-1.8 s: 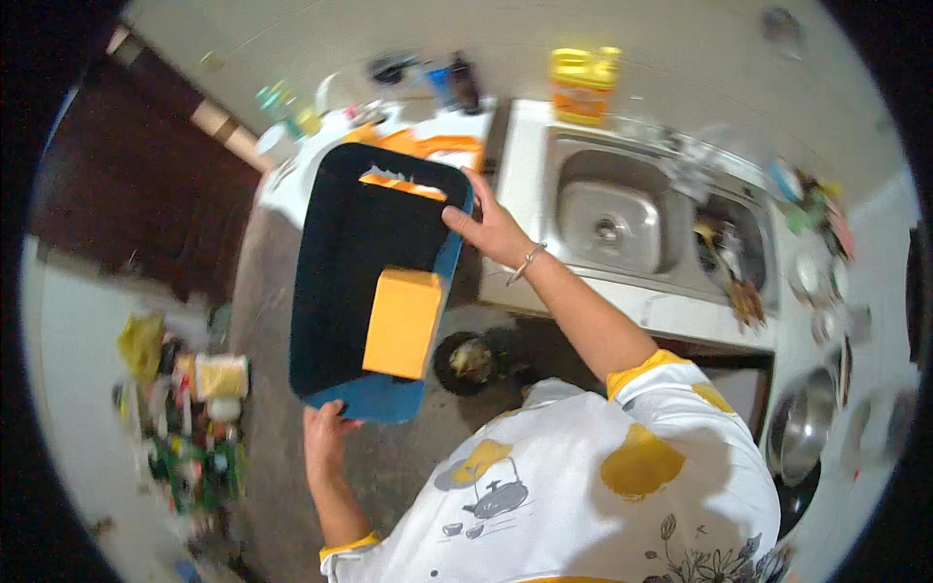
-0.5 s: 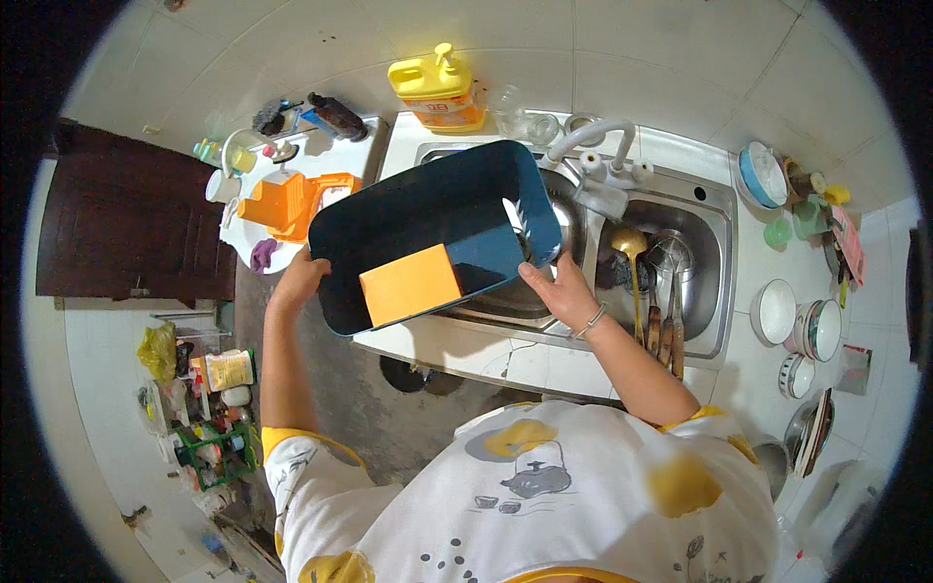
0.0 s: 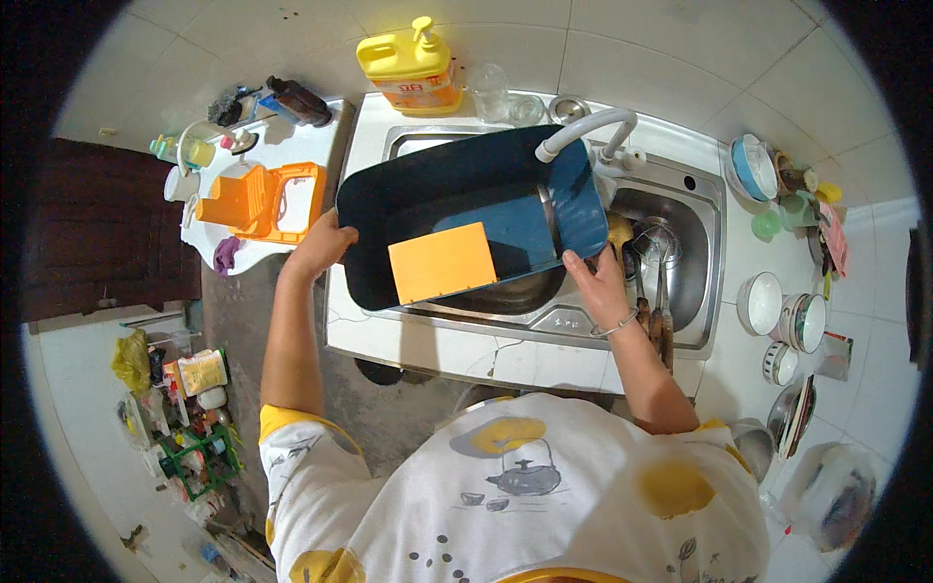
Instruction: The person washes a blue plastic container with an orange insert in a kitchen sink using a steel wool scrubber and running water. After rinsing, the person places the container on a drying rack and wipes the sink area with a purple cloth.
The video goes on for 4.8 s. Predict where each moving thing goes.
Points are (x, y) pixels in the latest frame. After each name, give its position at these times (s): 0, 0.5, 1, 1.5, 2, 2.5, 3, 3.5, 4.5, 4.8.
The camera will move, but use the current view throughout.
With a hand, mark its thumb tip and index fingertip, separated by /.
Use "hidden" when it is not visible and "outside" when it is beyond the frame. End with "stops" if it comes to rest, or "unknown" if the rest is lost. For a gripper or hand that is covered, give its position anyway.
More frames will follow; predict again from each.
blue plastic container with orange insert: (471, 219) (470, 225) (470, 229) (486, 231) stops
left hand: (352, 234)/(348, 225) (354, 230)/(352, 218) (372, 203)/(374, 194) (389, 209)/(390, 204) (392, 236)/(377, 217) (428, 260)/(414, 241) (461, 269)/(453, 247) (475, 279)/(471, 259) (473, 291)/(469, 271) (435, 262)/(429, 244)
right hand: (567, 255)/(577, 237) (571, 298)/(585, 260) (551, 314)/(570, 280) (568, 295)/(575, 280) (646, 172)/(654, 165) (629, 162)/(642, 161) (629, 169)/(636, 160) (572, 157)/(582, 146) (591, 265)/(598, 261) (608, 258)/(616, 249)

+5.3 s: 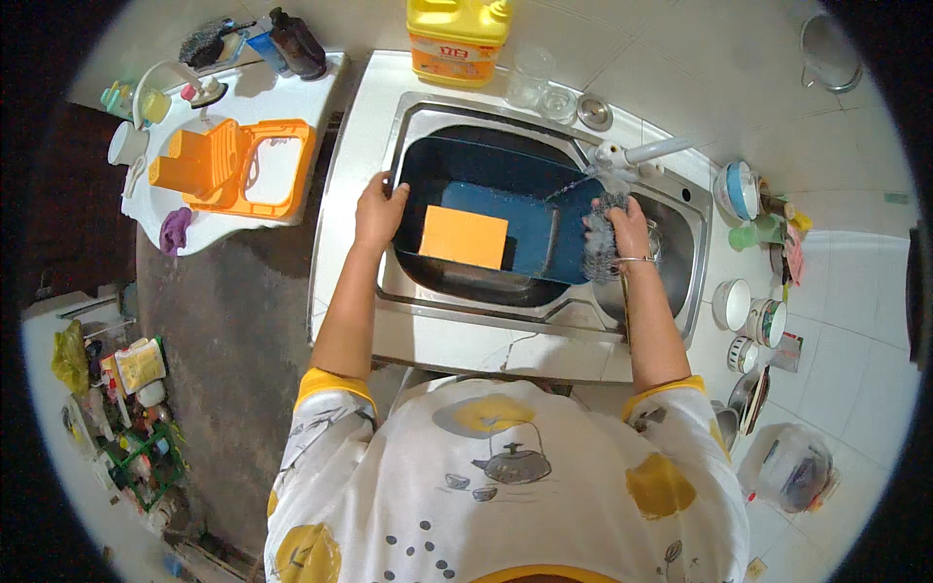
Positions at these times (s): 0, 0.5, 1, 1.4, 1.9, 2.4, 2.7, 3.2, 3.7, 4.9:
blue plastic container with orange insert: (496, 208) (504, 213) (506, 207) (504, 214) (508, 202) (509, 203) (510, 206) (508, 222) (508, 224) (508, 204)
steel wool scrubber: (599, 242) (622, 255) (620, 250) (619, 250) (628, 234) (618, 229) (627, 219) (626, 237) (624, 242) (605, 216)
left hand: (404, 186)/(387, 174) (405, 192)/(395, 198) (398, 174)/(389, 174) (390, 166)/(380, 164) (392, 165)/(383, 163) (403, 171)/(392, 171) (397, 186)/(387, 177) (387, 206)/(379, 197) (387, 203)/(381, 198) (407, 185)/(399, 180)
right hand: (608, 209)/(611, 197) (603, 226)/(612, 221) (604, 229)/(611, 222) (605, 239)/(611, 234) (612, 222)/(616, 218) (605, 219)/(613, 211) (611, 217)/(619, 207) (611, 232)/(621, 219) (609, 236)/(618, 223) (595, 215)/(606, 203)

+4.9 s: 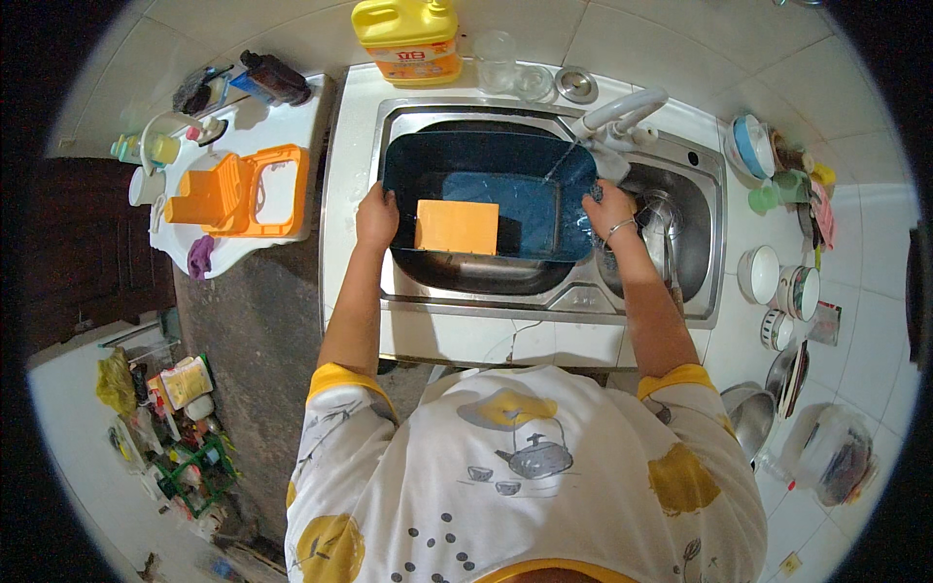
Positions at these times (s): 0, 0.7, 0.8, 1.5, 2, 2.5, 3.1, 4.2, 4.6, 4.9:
blue plastic container with orange insert: (490, 197) (490, 211) (489, 202) (477, 198) (464, 180) (464, 180) (471, 184) (481, 190) stops
steel wool scrubber: (595, 195) (608, 207) (604, 199) (503, 196) (462, 74) (444, 45) (500, 168) (537, 248) (534, 249) (531, 218)
left hand: (392, 191)/(385, 188) (384, 214)/(380, 206) (385, 205)/(381, 196) (388, 178)/(378, 161) (383, 23)/outside (423, 2)/outside (399, 162)/(394, 128) (396, 205)/(388, 179) stops
right hand: (585, 195)/(598, 181) (591, 200)/(605, 186) (586, 195)/(602, 182) (516, 160)/(492, 154) (472, 62)/(451, 50) (450, 37)/(443, 28) (534, 161)/(503, 144) (538, 236)/(529, 230) (532, 247)/(530, 244) (550, 201)/(555, 203)

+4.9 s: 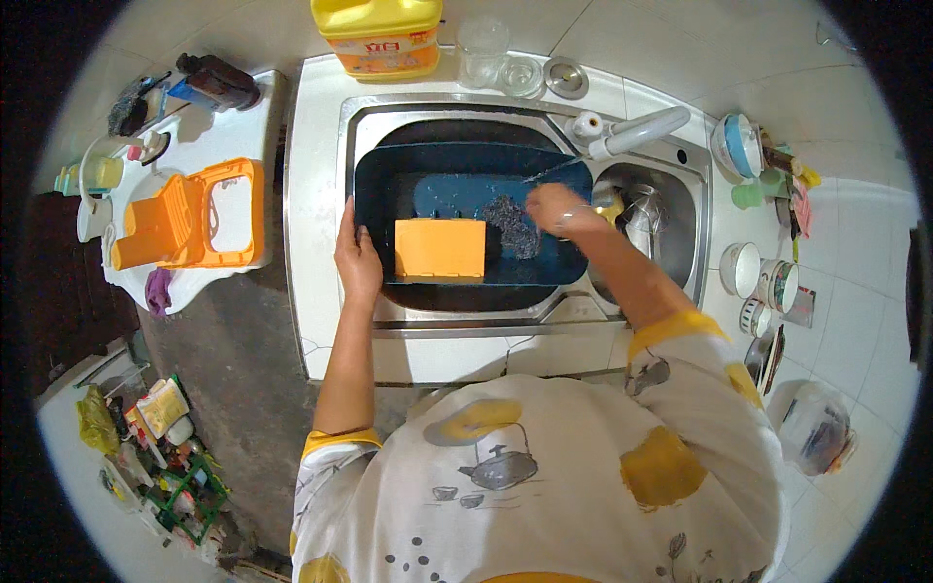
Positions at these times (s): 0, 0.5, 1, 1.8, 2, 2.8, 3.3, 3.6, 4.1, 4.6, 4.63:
steel wool scrubber: (512, 227) (512, 227) (501, 212) (429, 198) (421, 203) (465, 191) (477, 187) (523, 189) (474, 185) (529, 192) (528, 196)
right hand: (531, 209)/(535, 210) (580, 121)/(586, 112) (509, 235)/(500, 220) (433, 199)/(434, 190) (421, 202)/(423, 199) (469, 195)/(467, 186) (489, 196)/(481, 182) (526, 200)/(526, 183) (483, 200)/(470, 180) (527, 199)/(528, 192) (524, 212)/(525, 205)

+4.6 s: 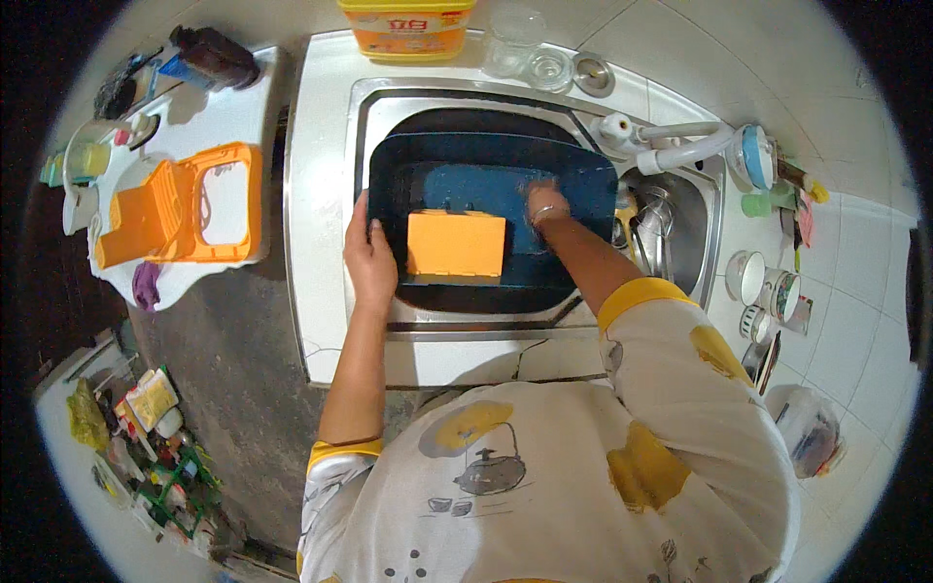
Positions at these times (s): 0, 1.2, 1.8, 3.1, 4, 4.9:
steel wool scrubber: (535, 191) (538, 245) (524, 246) hidden hidden (526, 236)
left hand: (374, 220)/(366, 192) (369, 216)/(361, 191) (367, 216)/(359, 191) (357, 219)/(348, 199) (366, 216)/(357, 193) (365, 216)/(357, 194)
right hand: (530, 207)/(531, 200) (537, 238)/(536, 229) (516, 252)/(512, 245) (510, 271)/(507, 267) (481, 243)/(477, 233) (533, 240)/(537, 235)

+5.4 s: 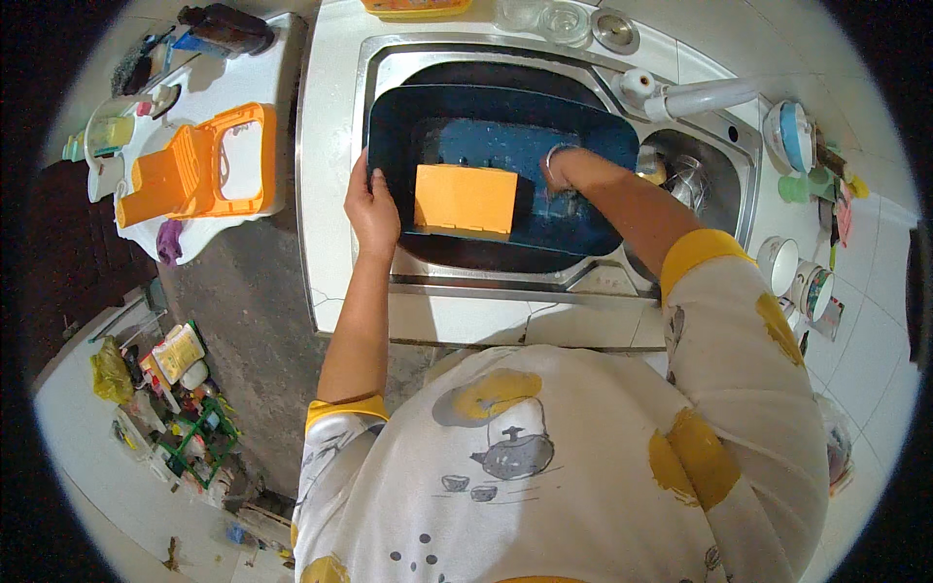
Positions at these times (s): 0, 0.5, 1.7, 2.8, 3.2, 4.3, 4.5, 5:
steel wool scrubber: (555, 197) (523, 212) (535, 191) (541, 204) (544, 209) (571, 214) (534, 222) (433, 206)
right hand: (557, 202)/(558, 195) (522, 211)/(515, 202) (522, 201)/(519, 193) (562, 214)/(552, 204) (552, 199)/(548, 191) (573, 226)/(577, 222) (540, 231)/(532, 219) (464, 220)/(441, 214)

